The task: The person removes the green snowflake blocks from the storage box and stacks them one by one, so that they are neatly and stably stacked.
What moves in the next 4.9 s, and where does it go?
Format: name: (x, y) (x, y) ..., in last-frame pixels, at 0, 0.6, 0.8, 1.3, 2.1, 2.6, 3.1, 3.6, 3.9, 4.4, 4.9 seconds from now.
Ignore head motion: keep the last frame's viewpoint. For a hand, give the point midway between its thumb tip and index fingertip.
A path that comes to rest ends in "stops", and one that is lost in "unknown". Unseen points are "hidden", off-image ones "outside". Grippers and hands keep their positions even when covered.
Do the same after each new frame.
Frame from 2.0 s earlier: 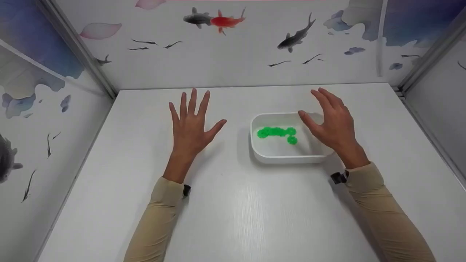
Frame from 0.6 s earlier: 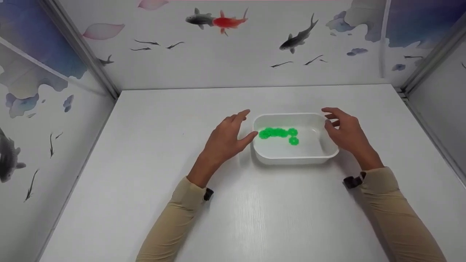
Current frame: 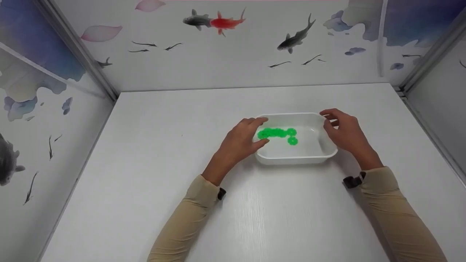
green snowflake block: (267, 132) hidden hidden hidden hidden (272, 132) (271, 126) (255, 125) (248, 128) (237, 130) (229, 140)
left hand: (271, 131) (279, 131) (279, 131) (273, 133) (273, 133) (277, 132) (277, 127) (263, 126) (255, 129) (244, 131) (237, 143)

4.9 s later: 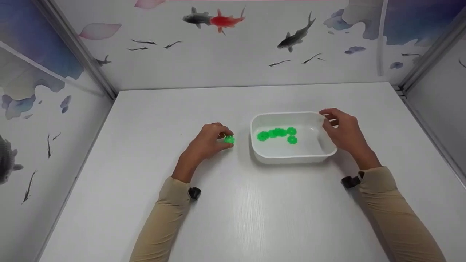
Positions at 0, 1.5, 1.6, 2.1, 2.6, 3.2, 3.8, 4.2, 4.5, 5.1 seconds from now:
left hand: (237, 141) (234, 145) (233, 145) (235, 142) (249, 130) (264, 130) (278, 129) (284, 130) stops

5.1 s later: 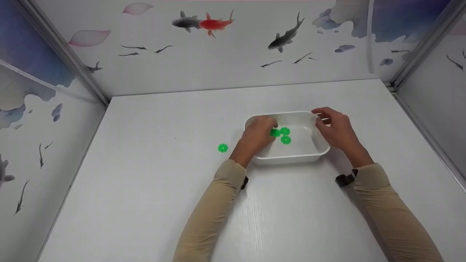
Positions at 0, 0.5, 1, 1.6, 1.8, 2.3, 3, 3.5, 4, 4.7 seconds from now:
green snowflake block: (273, 132) (274, 132) (274, 132) (275, 132) (275, 130) (272, 128) (251, 129) (236, 131) (224, 136) (222, 144)
left hand: (277, 132) (278, 133) (278, 132) (281, 132) (283, 131) (278, 130) (258, 131) (243, 133) (232, 138) (229, 146)

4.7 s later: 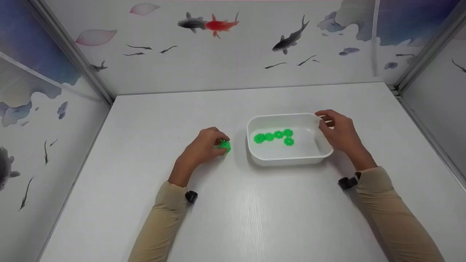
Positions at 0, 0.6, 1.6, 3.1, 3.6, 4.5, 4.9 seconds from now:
left hand: (232, 147) (231, 148) (231, 148) (245, 135) (256, 131) (274, 132) (276, 137)

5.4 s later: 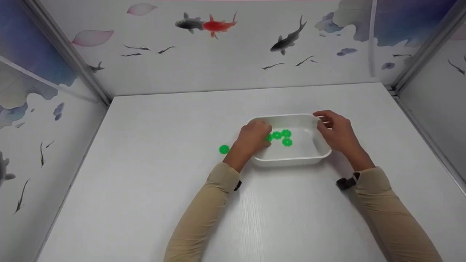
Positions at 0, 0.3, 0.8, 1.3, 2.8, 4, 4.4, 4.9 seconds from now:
green snowflake block: (269, 137) (269, 137) (269, 137) (268, 134) (231, 136) (223, 148) stops
left hand: (272, 140) (272, 139) (272, 140) (275, 135) (239, 138) (230, 149) stops

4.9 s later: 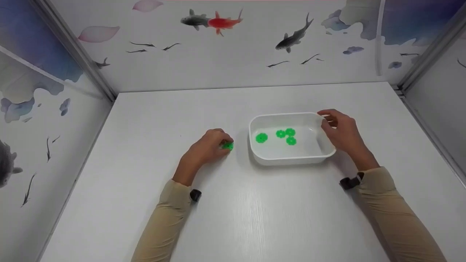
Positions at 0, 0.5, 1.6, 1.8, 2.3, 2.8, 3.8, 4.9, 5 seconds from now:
left hand: (234, 147) (234, 147) (241, 132) (245, 130) (259, 128) (268, 129) (272, 137) stops

